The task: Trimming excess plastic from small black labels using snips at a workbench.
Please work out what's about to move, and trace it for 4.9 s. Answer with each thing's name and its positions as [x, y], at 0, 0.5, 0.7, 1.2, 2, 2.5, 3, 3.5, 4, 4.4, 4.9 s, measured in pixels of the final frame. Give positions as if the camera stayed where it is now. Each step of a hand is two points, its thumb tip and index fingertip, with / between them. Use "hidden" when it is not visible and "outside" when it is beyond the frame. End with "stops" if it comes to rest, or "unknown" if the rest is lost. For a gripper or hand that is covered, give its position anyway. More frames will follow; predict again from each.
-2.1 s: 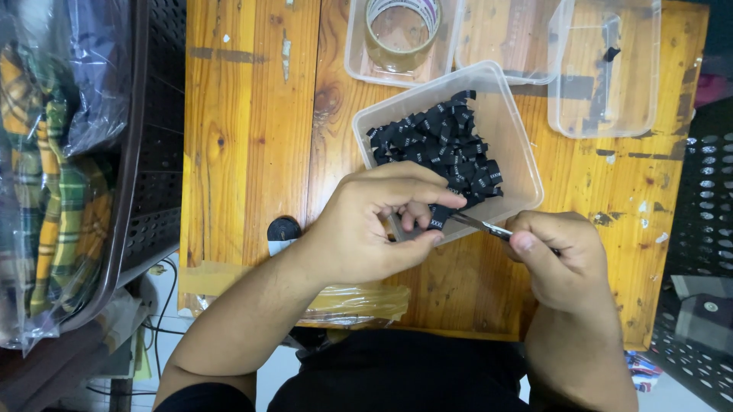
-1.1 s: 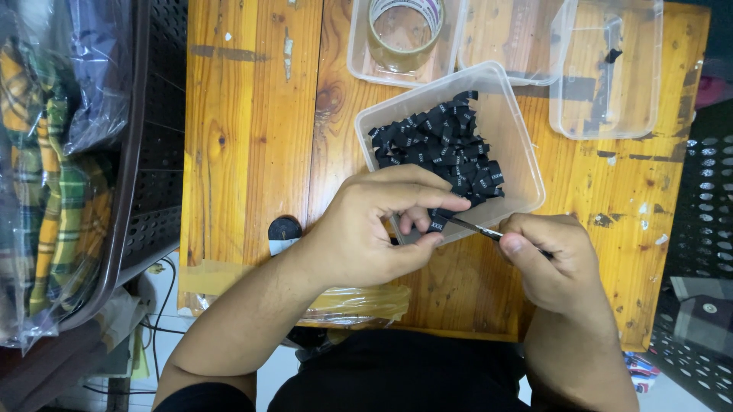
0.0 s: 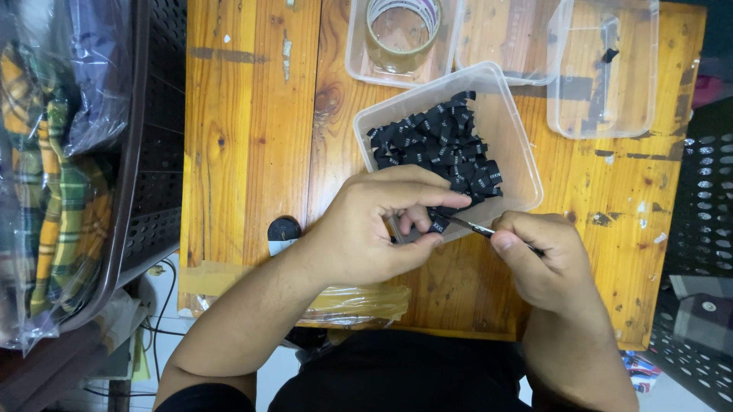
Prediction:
metal thread snips: [482, 230] [491, 226] [496, 222] [507, 219] [500, 224] [492, 226] [487, 226] [488, 226] [487, 226] stops
black size label strip: [439, 222] [433, 213] [416, 227] [415, 236] [435, 212] [437, 212] [435, 214] [436, 216] stops
left hand: [442, 235]/[465, 200] [436, 226]/[462, 177] [433, 211]/[452, 167] [435, 203]/[437, 195] [438, 219]/[455, 192] [440, 219]/[456, 202] [436, 224]/[456, 200] [437, 227]/[458, 200] [437, 229]/[458, 202] [438, 229]/[460, 202] [442, 231]/[464, 204]
right hand: [496, 232]/[508, 261] [507, 227]/[519, 262] [516, 227]/[522, 258] [525, 226]/[540, 259] [514, 225]/[532, 259] [506, 228]/[525, 263] [502, 227]/[516, 258] [503, 228]/[517, 260] [502, 228]/[517, 260] [502, 227]/[514, 259] [496, 229]/[510, 261]

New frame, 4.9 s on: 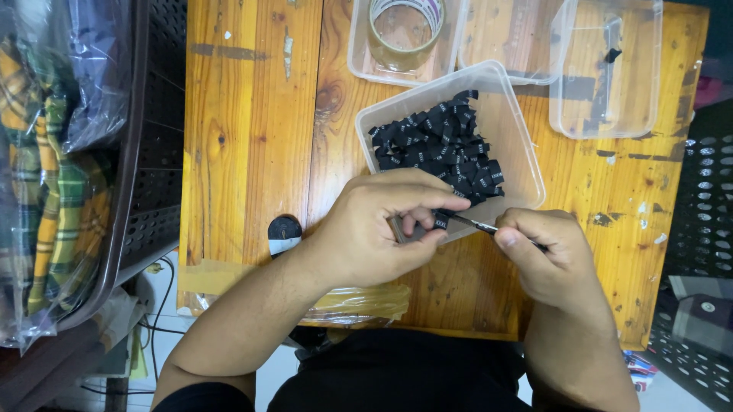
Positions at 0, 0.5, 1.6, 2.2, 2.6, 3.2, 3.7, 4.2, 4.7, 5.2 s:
metal thread snips: [484, 228] [483, 228] [491, 227] [485, 228] [486, 226] [503, 221] [505, 221] [501, 223] [492, 224] [490, 225]
black size label strip: [441, 221] [443, 222] [440, 216] [441, 220] [437, 217] [416, 239] [420, 217] [437, 210] stops
left hand: [445, 231]/[468, 204] [446, 234]/[469, 206] [442, 229]/[462, 196] [441, 230]/[465, 198] [443, 227]/[464, 191] [437, 207]/[439, 205] [432, 191]/[444, 190] [442, 220]/[456, 190] stops
right hand: [498, 229]/[512, 261] [497, 231]/[508, 258] [504, 230]/[515, 259] [498, 230]/[513, 262] [499, 229]/[512, 261] [520, 225]/[533, 258] [519, 223]/[537, 258] [513, 224]/[531, 258] [506, 227]/[517, 258] [505, 227]/[516, 259]

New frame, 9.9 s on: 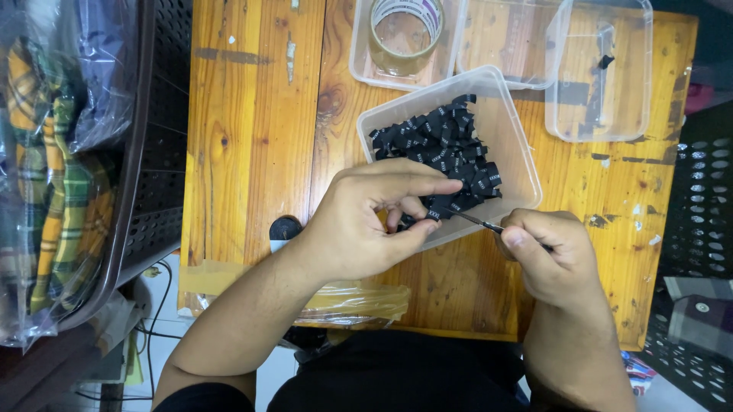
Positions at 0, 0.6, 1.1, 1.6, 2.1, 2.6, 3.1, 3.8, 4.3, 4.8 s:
metal thread snips: [490, 227] [490, 228] [486, 227] [481, 228] [476, 227] [486, 226] [487, 225] [504, 222] [514, 219] [498, 227]
black size label strip: [434, 213] [434, 213] [437, 216] [438, 219] [441, 222] [434, 215] [433, 220] [409, 211] [422, 229] [439, 209]
left hand: [437, 221]/[457, 187] [438, 224]/[456, 187] [438, 227]/[459, 191] [440, 229]/[462, 196] [442, 232]/[465, 199] [440, 225]/[455, 184] [440, 228]/[459, 184] [434, 205]/[437, 205] [434, 201]/[436, 198] [444, 220]/[453, 196]
right hand: [507, 229]/[518, 260] [507, 230]/[518, 262] [502, 229]/[513, 261] [495, 232]/[505, 260] [489, 230]/[500, 256] [500, 230]/[511, 259] [502, 228]/[511, 259] [521, 229]/[526, 258] [530, 225]/[534, 255] [514, 229]/[529, 261]

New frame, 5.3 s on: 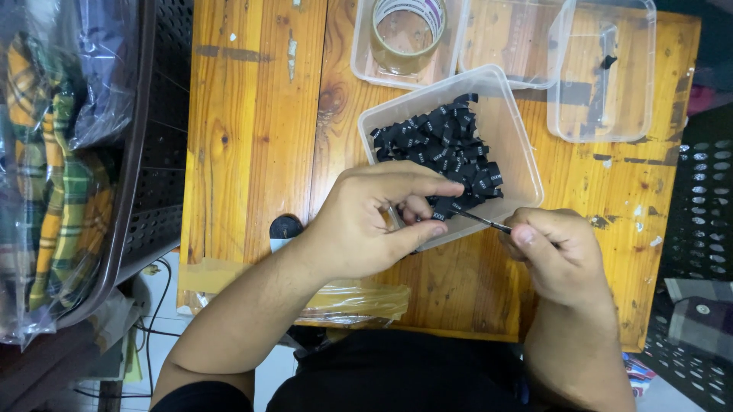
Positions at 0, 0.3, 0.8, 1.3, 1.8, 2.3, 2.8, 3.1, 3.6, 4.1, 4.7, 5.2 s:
black size label strip: [440, 212] [441, 214] [442, 215] [439, 216] [440, 221] [439, 212] [412, 244] [411, 238] [443, 209] [445, 212] stops
left hand: [448, 227]/[458, 191] [448, 228]/[461, 193] [448, 228]/[462, 196] [446, 231]/[463, 197] [448, 235]/[465, 198] [445, 221]/[448, 190] [441, 195]/[438, 174] [437, 191]/[450, 187] [446, 219]/[459, 197] [449, 228]/[460, 202] stops
right hand: [517, 229]/[527, 262] [509, 231]/[523, 264] [506, 229]/[520, 263] [506, 230]/[515, 261] [499, 231]/[512, 261] [512, 227]/[522, 259] [511, 224]/[514, 258] [513, 221]/[518, 258] [511, 224]/[517, 258] [506, 225]/[513, 261] [511, 225]/[517, 263] [504, 227]/[512, 262]

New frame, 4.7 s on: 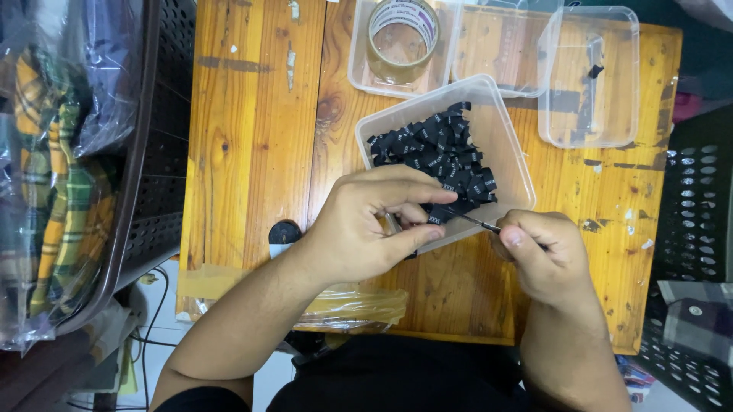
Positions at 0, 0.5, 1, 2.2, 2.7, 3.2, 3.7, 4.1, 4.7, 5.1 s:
metal thread snips: [489, 227] [484, 229] [482, 230] [500, 226] [508, 223] [513, 224] [516, 223] [501, 224] stops
black size label strip: [438, 216] [438, 217] [436, 221] [414, 242] [400, 244] [393, 257] [394, 236] [419, 205] [425, 201] [432, 215]
left hand: [445, 229]/[453, 200] [443, 230]/[453, 201] [445, 233]/[456, 205] [439, 209]/[439, 206] [434, 201]/[443, 188] [432, 206]/[439, 176] [427, 191]/[416, 181] [438, 209]/[444, 178] [433, 208]/[444, 182] [438, 232]/[455, 194]
right hand: [504, 228]/[510, 264] [497, 229]/[505, 264] [496, 231]/[503, 263] [512, 227]/[512, 261] [521, 224]/[518, 259] [526, 225]/[521, 257] [530, 225]/[530, 259] [514, 226]/[517, 260] [509, 224]/[513, 261] [506, 225]/[511, 264]

